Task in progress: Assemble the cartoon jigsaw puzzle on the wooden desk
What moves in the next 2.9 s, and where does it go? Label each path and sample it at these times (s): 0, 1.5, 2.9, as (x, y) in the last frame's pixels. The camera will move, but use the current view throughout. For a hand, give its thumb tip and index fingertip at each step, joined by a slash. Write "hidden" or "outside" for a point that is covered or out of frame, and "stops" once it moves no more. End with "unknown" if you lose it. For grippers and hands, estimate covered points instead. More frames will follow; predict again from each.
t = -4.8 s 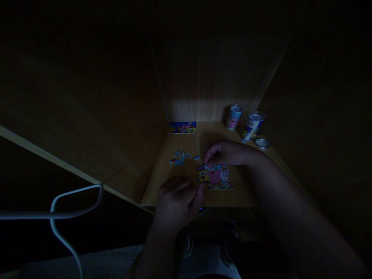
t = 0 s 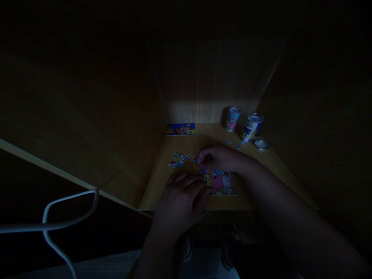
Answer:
right hand: (201, 167)/(198, 166) (201, 168)/(199, 166) (201, 160)/(203, 159)

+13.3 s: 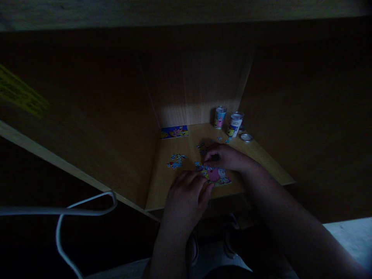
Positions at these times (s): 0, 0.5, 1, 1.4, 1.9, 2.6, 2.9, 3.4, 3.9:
left hand: (210, 185)/(210, 187) (207, 183)/(207, 179) (193, 177)/(188, 195) (183, 177)/(179, 195) (179, 174)/(175, 184) (176, 173)/(177, 174) (162, 173)/(165, 170) (164, 184)/(172, 166) (168, 173)/(170, 170)
right hand: (205, 166)/(205, 165) (204, 158)/(207, 161) (220, 131)/(221, 145) (221, 129)/(221, 143) (227, 122)/(226, 135) (229, 128)/(238, 133) (227, 131)/(236, 134) (224, 133)/(231, 135) (223, 134)/(230, 135)

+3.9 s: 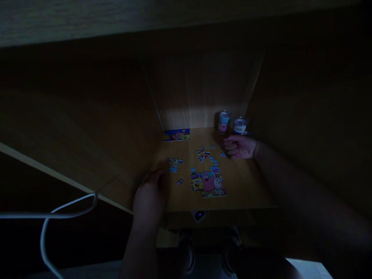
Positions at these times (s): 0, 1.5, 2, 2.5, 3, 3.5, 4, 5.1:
left hand: (162, 178)/(165, 174) (165, 176)/(163, 178) (161, 177)/(162, 180) (165, 178)/(163, 176) (167, 177)/(169, 174) (170, 179)/(171, 180) (170, 179)/(170, 179) (174, 176)/(177, 172)
right hand: (224, 141)/(232, 142) (228, 121)/(233, 134) (222, 127)/(222, 143) (220, 130)/(220, 141) (219, 131)/(220, 142) (219, 133)/(219, 142) stops

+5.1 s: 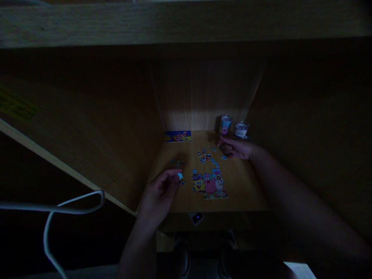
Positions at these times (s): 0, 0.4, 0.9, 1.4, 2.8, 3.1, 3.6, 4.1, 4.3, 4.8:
light blue puzzle piece: (180, 176) (181, 178) (184, 180) (185, 179) hidden hidden hidden hidden (198, 184) (193, 178)
blue and pink puzzle piece: (214, 162) (214, 162) (215, 161) hidden (209, 165) (208, 167) (208, 166) (210, 157) (208, 156) (205, 160)
left hand: (178, 177)/(180, 173) (179, 178)/(183, 173) (183, 179)/(186, 178) (182, 179)/(188, 179) (190, 196)/(208, 187) (192, 194)/(207, 188) (194, 195)/(210, 189) (195, 195)/(209, 191) (194, 185)/(202, 180) (190, 179)/(189, 173)
right hand: (221, 137)/(220, 145) (221, 137)/(220, 145) (213, 165)/(220, 163) (214, 159)/(220, 160) (209, 166)/(208, 165) (210, 170)/(207, 168) (209, 171)/(207, 166) (208, 159)/(215, 164) (206, 157)/(213, 163) (203, 165)/(206, 166)

